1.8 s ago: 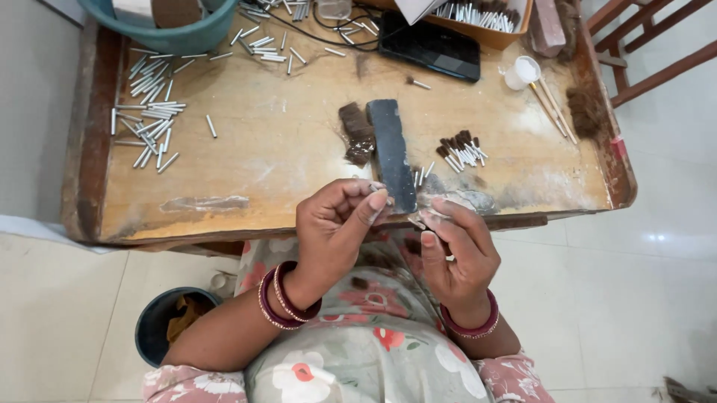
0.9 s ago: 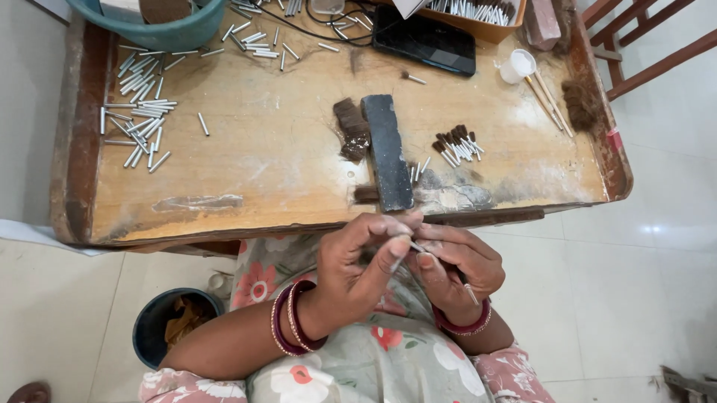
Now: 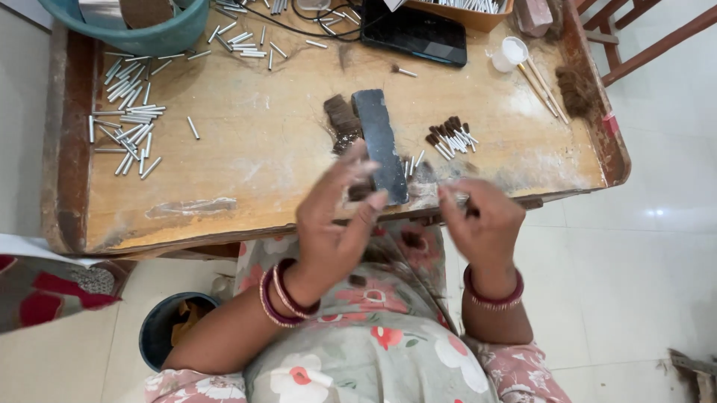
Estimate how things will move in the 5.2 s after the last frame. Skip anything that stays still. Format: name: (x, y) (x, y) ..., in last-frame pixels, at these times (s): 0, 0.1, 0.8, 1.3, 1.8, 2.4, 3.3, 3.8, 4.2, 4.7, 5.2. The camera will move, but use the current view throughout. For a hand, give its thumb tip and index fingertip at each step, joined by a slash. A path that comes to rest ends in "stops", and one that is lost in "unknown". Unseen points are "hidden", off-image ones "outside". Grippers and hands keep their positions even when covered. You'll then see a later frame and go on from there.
thin black-handled tool with metal tip: (466, 204) (470, 162) (460, 187) (436, 190) (403, 203) (430, 234) (439, 286) (444, 168) (421, 165) (442, 228) (422, 220)
brush head with silver ferrule: (419, 160) (419, 160) (418, 175) (350, 171) (354, 173) (363, 197) (396, 224) hidden hidden hidden hidden
brush head with silver ferrule: (411, 167) (411, 167) (411, 167) (411, 167) (411, 167) (411, 167) (411, 167) (411, 167) (411, 167) (408, 202) (375, 189)
left hand: (375, 194)/(371, 171) (337, 157)/(327, 137) (390, 180)/(392, 168) (353, 176)/(356, 174) (352, 177)/(353, 175) (370, 209)/(369, 207) (395, 237)/(393, 231) (324, 161)/(319, 146) (327, 166)/(322, 159) (398, 200)/(401, 199) (379, 202)/(384, 201)
right hand: (445, 189)/(450, 182) (453, 159)/(460, 150) (427, 179)/(434, 173) (425, 184)/(429, 173) (415, 209)/(420, 200) (405, 237)/(417, 213) (398, 250)/(407, 245) (432, 167)/(436, 159) (423, 170)/(423, 166) (411, 207)/(420, 204) (405, 212)/(424, 181)

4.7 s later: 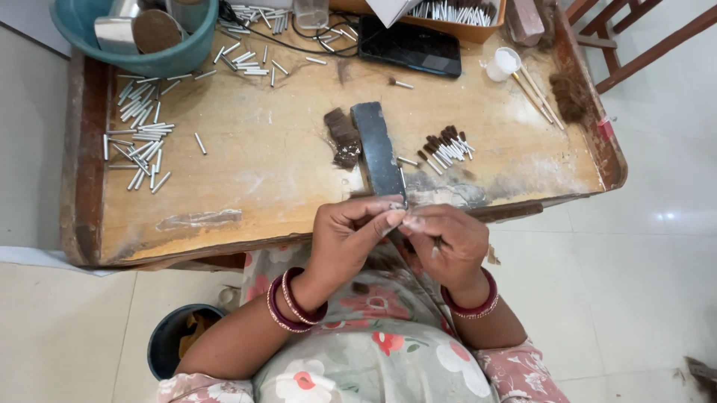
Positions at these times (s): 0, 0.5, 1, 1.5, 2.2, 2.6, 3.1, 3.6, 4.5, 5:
thin black-handled tool with metal tip: (438, 241) (418, 234) (398, 227) (447, 278) (439, 270) (437, 175) (442, 245) (431, 256) (395, 230) (442, 271)
brush head with silver ferrule: (401, 218) (369, 206) (350, 207) (387, 246) (388, 243) hidden hidden hidden hidden hidden
brush head with silver ferrule: (406, 160) (406, 160) (406, 160) (406, 160) (406, 160) (406, 160) (397, 218) (388, 220) (350, 211) (392, 243)
left hand: (394, 215)/(397, 214) (375, 218)/(380, 217) (354, 210)/(356, 205) (382, 251)/(383, 242) (392, 250)/(394, 239) (325, 185)/(308, 165) (389, 222)/(391, 215) (387, 224)/(398, 218) (352, 214)/(352, 210) (387, 249)/(388, 242)
right hand: (407, 221)/(414, 219) (401, 227)/(417, 197) (407, 230)/(409, 222) (403, 256)/(405, 245) (400, 256)/(403, 244) (425, 170)/(433, 158) (404, 224)/(416, 220) (404, 225)/(407, 227) (405, 234)/(410, 230) (405, 255)/(409, 241)

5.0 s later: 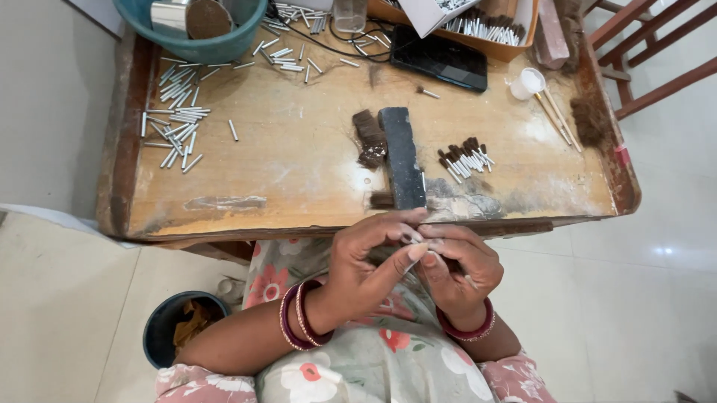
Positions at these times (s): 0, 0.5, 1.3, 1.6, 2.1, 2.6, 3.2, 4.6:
thin black-handled tool with metal tip: (460, 272) (469, 287) (453, 175) (431, 180) (451, 240) (434, 264) (439, 256) (407, 222)
brush head with silver ferrule: (423, 182) (423, 182) (423, 182) (421, 196) (417, 219) (404, 218) (403, 208) (372, 199)
left hand: (411, 245)/(411, 238) (396, 237)/(402, 240) (347, 155)/(340, 135) (350, 165)/(347, 155) (410, 223)/(415, 213) (399, 220)/(407, 221) (394, 210)/(400, 211) (371, 204)/(373, 202)
right hand: (426, 253)/(429, 240) (424, 263)/(429, 256) (441, 178)/(448, 171) (429, 186)/(436, 182) (425, 225)/(433, 221) (416, 228)/(422, 224) (423, 221)/(427, 219) (412, 227)/(416, 222)

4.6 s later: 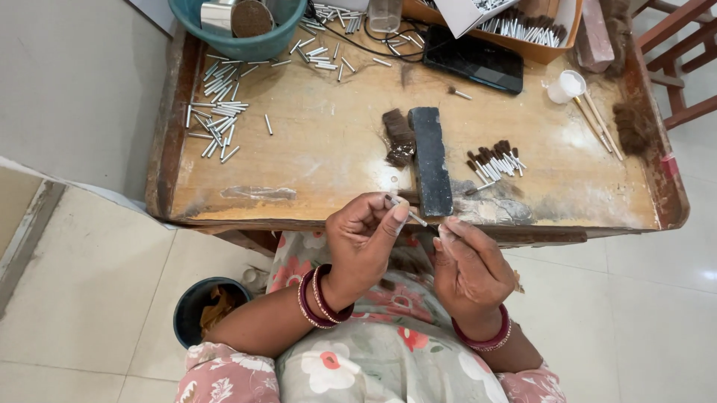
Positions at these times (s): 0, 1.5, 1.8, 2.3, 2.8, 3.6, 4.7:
thin black-handled tool with metal tip: (434, 231) (497, 262) (499, 188) (492, 175) (445, 112) (484, 246) (463, 256)
brush head with silver ferrule: (400, 206) (448, 228) hidden hidden hidden hidden hidden
brush head with silver ferrule: (459, 93) (459, 93) (459, 93) (459, 93) (459, 93) (424, 211) (408, 227)
left hand: (400, 211)/(401, 209) (445, 226)/(450, 203) (359, 174)/(352, 158) (348, 186)/(346, 173) (349, 196)/(349, 181) (425, 214)/(423, 206) (399, 224)/(398, 218)
right hand: (439, 236)/(443, 231) (468, 237)/(470, 231) (492, 189)/(498, 177) (493, 179)/(494, 168) (449, 121)/(454, 113) (446, 246)/(461, 219) (422, 232)/(431, 228)

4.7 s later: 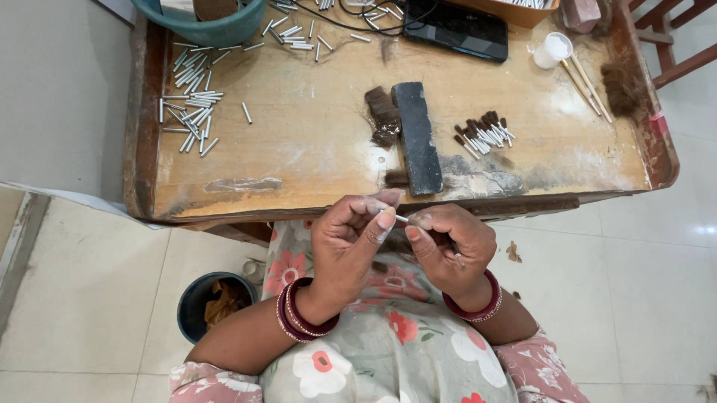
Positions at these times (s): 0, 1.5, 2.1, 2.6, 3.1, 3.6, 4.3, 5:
thin black-handled tool with metal tip: (454, 249) (444, 257) (443, 269) (447, 269) (445, 226) (412, 216) (406, 224) (412, 228)
brush head with silver ferrule: (398, 217) (396, 223) (397, 219) (399, 219) (363, 189) (371, 191) (369, 203) (368, 202)
left hand: (387, 218)/(386, 212) (388, 222)/(394, 216) (392, 220)/(402, 212) (391, 217)/(400, 212) (356, 192)/(361, 193) (353, 195)/(359, 193) (363, 204)/(361, 210) (355, 206)/(362, 201)
right hand: (411, 226)/(420, 221) (408, 227)/(418, 223) (410, 227)/(420, 225) (414, 224)/(425, 225) (413, 231)/(426, 192) (419, 220)/(423, 213) (414, 228)/(417, 225) (422, 231)/(424, 226)

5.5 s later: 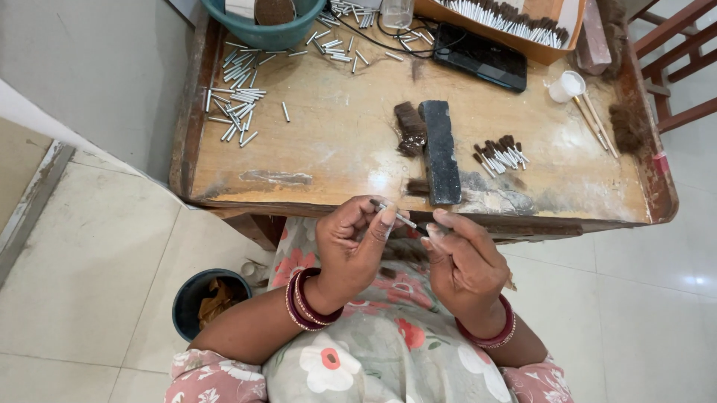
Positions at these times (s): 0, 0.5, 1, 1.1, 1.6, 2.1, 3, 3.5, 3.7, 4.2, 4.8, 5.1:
thin black-handled tool with metal tip: (425, 232) (479, 285) (466, 299) (454, 297) (519, 197) (513, 214) (539, 170) (549, 174) (531, 152) (491, 166) (518, 148) (530, 141)
bunch of brown-bristled brush heads: (500, 156) (500, 156) (500, 156) (500, 156) (500, 156) (500, 156) (481, 161) (493, 158) (493, 158) (478, 165) (473, 180) (483, 173)
brush head with silver ferrule: (387, 209) (423, 247) (420, 239) (417, 238) hidden hidden hidden hidden hidden hidden hidden hidden
left hand: (390, 213)/(394, 218) (406, 242)/(415, 239) (418, 247)/(421, 230) (423, 250)/(424, 245) (386, 184)/(381, 159) (354, 189)/(352, 176) (468, 198)/(475, 157) (495, 139)/(485, 119) (474, 137)/(476, 111) (449, 189)/(466, 147) (451, 207)/(477, 168) (449, 194)/(462, 180)
right hand: (432, 234)/(435, 229) (432, 259)/(438, 249) (427, 257)/(437, 252) (429, 261)/(437, 258) (505, 192)/(512, 184) (500, 216)/(508, 213) (522, 175)/(512, 174) (546, 173)/(536, 170) (513, 152)/(516, 154) (475, 177)/(486, 183) (509, 159)/(522, 144) (490, 171)/(488, 154)

